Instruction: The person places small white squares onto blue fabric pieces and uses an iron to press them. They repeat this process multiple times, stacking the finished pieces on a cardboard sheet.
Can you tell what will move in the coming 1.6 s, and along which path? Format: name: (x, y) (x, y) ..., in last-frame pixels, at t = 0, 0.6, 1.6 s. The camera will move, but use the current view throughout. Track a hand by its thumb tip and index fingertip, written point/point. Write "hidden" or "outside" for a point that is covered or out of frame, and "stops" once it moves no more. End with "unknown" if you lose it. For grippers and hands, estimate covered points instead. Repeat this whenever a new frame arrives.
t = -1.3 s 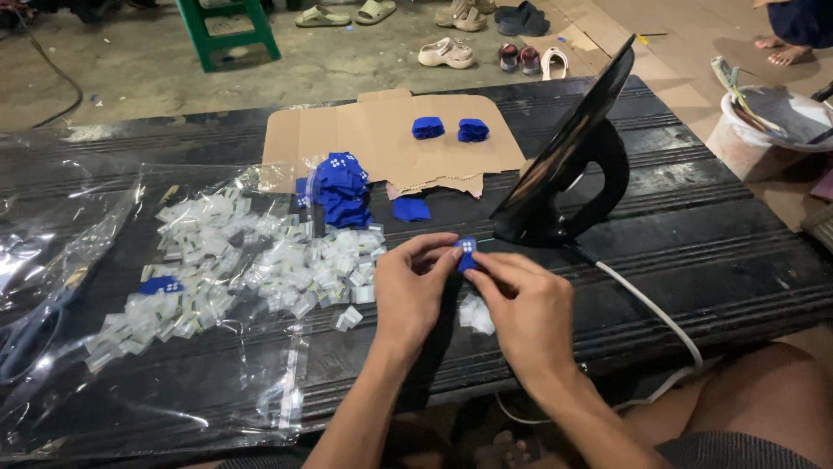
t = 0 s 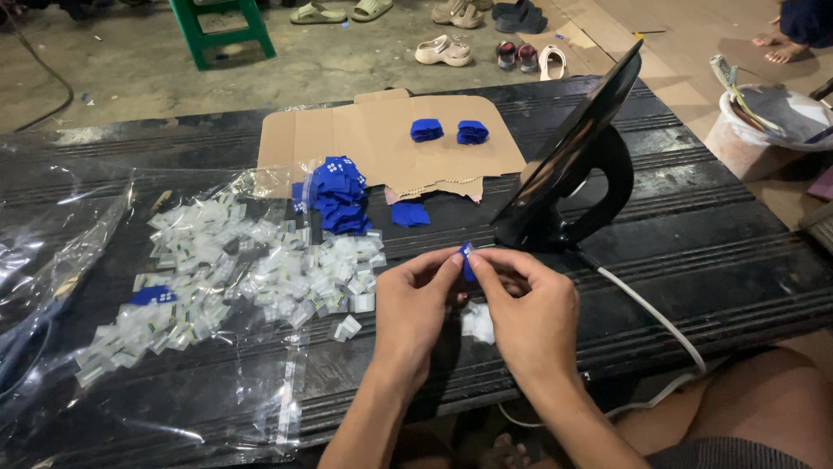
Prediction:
left hand: (462, 259)/(468, 250) (440, 258)/(445, 248) (363, 210)/(370, 209)
right hand: (473, 263)/(475, 254) (494, 259)/(493, 254) (497, 315)/(492, 312)

